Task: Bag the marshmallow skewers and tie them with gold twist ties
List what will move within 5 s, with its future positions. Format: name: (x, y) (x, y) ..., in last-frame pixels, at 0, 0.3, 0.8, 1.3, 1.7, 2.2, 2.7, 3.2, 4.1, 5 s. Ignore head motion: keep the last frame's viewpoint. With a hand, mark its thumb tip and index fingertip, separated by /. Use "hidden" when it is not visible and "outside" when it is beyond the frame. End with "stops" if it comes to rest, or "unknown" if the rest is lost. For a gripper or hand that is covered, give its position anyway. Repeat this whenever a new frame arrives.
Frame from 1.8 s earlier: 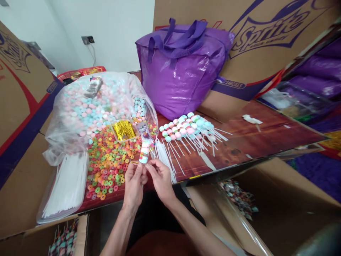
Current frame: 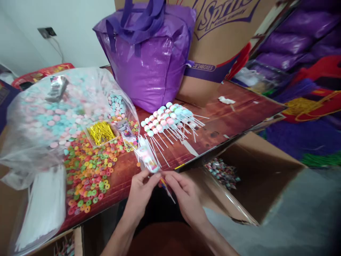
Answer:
bagged marshmallow skewer: (149, 160) (236, 155) hidden hidden hidden hidden hidden hidden hidden hidden
clear printed candy bag: hidden (127, 129) (133, 137) (144, 153) (142, 159) (136, 154) (129, 151) (130, 156) (131, 158) (127, 159)
marshmallow skewer: hidden hidden hidden hidden hidden hidden (157, 146) (154, 163) (152, 165) (151, 165)
left hand: (163, 175)/(164, 180) (141, 144)/(142, 138) (139, 145)/(141, 143) (137, 155)/(138, 153) (135, 155)/(133, 158) (125, 148)/(125, 152) (119, 149)/(119, 153) (119, 151)/(120, 153) (118, 154)/(120, 158) (116, 153)/(118, 158)
right hand: (163, 177)/(158, 183) (226, 171)/(217, 170) (156, 157)/(155, 153) (144, 158)/(146, 166) (152, 155)/(153, 168) (176, 127)/(175, 130) (176, 155)/(172, 157) (177, 172)/(172, 174) (172, 171)/(170, 177) (173, 175)/(169, 179)

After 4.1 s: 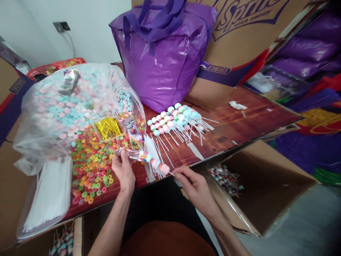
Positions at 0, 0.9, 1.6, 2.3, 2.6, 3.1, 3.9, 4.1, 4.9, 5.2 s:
clear printed candy bag: (135, 155) (132, 155) (135, 157) (134, 153) (136, 152) (137, 152) (138, 154) (140, 155) (130, 151) (113, 152)
marshmallow skewer: (157, 164) (155, 164) (150, 166) (146, 164) (147, 163) (145, 163) (145, 160) (145, 159) (130, 152) (113, 153)
left hand: (124, 150)/(125, 154) (121, 149)/(123, 154) (127, 151)/(129, 153) (140, 153)/(142, 155) (144, 154)/(146, 157) (146, 154)/(147, 157) (137, 149)/(140, 151) (140, 151)/(143, 154) (138, 157)/(141, 155) (125, 161)/(129, 157)
right hand: (177, 172)/(174, 177) (178, 175)/(173, 179) (172, 176)/(167, 177) (159, 177)/(160, 184) (158, 174)/(160, 181) (159, 179)/(152, 180) (162, 171)/(156, 174) (160, 168)/(155, 172) (146, 170)/(144, 177) (129, 166)/(126, 165)

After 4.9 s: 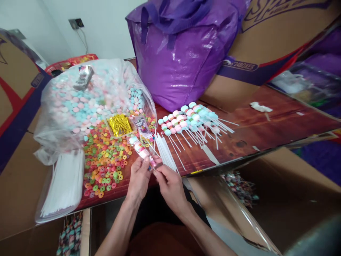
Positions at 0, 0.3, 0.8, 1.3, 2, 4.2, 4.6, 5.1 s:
clear printed candy bag: (141, 149) (124, 149) (104, 151) (109, 151) (145, 149) (174, 150) (237, 162) hidden
marshmallow skewer: (141, 150) (125, 149) (104, 151) (109, 152) (145, 150) (174, 151) (237, 163) hidden
left hand: (150, 156)/(152, 154) (136, 159)/(140, 155) (108, 161)/(111, 162) (112, 162)/(116, 160) (141, 163)/(140, 164) (180, 168)/(178, 178) (184, 161)/(186, 164) (148, 136)/(147, 131)
right hand: (157, 170)/(154, 177) (140, 164)/(136, 163) (129, 129)/(128, 131) (129, 128)/(129, 126) (142, 164)/(145, 168) (190, 172)/(181, 175) (232, 187)/(224, 186) (178, 168)/(173, 170)

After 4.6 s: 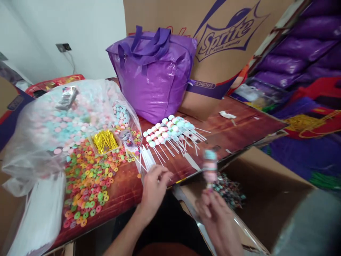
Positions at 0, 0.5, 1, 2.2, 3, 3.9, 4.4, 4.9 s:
clear printed candy bag: hidden (126, 139) (137, 151) (138, 165) (132, 160) (133, 169) (133, 166) (132, 162)
marshmallow skewer: hidden hidden hidden hidden (156, 166) (151, 181) (148, 178) (146, 177)
left hand: (167, 173)/(169, 175) (134, 151)/(132, 146) (140, 155)/(143, 156) (132, 160)/(128, 168) (125, 159)/(125, 162) (128, 161)/(128, 163) (134, 165)/(134, 164) (140, 166)/(140, 166)
right hand: (209, 193)/(204, 193) (161, 181)/(157, 183) (147, 163)/(146, 162) (165, 147)/(163, 154) (179, 179)/(174, 182) (174, 187)/(171, 193) (165, 190)/(163, 196) (159, 191)/(160, 199)

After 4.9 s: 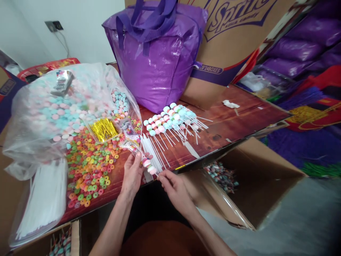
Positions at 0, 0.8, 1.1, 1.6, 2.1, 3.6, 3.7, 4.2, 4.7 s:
clear printed candy bag: (133, 149) (134, 150) (135, 150) (136, 149) (136, 151) (137, 153) (137, 154) (127, 154) (83, 159)
marshmallow skewer: (147, 163) (148, 164) (146, 163) (146, 165) (146, 164) (140, 155) (139, 156) (127, 154) (83, 159)
left hand: (141, 152)/(141, 153) (141, 151)/(142, 153) (138, 150)/(141, 154) (134, 149)/(140, 153) (138, 151)/(142, 154) (137, 151)/(139, 152) (137, 152)/(139, 152) (138, 159)/(141, 159) (95, 166)/(99, 164)
right hand: (160, 175)/(160, 183) (164, 177)/(161, 183) (160, 177)/(159, 185) (157, 180)/(156, 183) (157, 176)/(155, 182) (156, 172)/(155, 179) (157, 174)/(157, 183) (144, 173)/(146, 182) (111, 165)/(115, 176)

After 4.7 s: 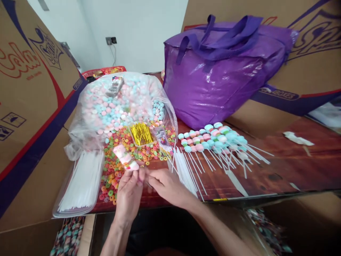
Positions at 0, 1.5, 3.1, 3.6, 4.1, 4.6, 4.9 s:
clear printed candy bag: (126, 158) (124, 151) (202, 189) (196, 180) (206, 187) (291, 203) outside
marshmallow skewer: (126, 158) (124, 152) (202, 190) (196, 182) (206, 188) (291, 204) outside
left hand: (139, 169)/(140, 168) (129, 165)/(128, 167) (193, 200)/(186, 195) (195, 199)/(184, 196) (198, 192)/(207, 213) (201, 170)/(200, 169) (168, 147)/(173, 148)
right hand: (148, 172)/(150, 184) (146, 124)/(142, 125) (188, 194)/(186, 198) (196, 203)/(186, 200) (218, 204)/(212, 209) (265, 226)/(247, 217) (242, 215)/(231, 208)

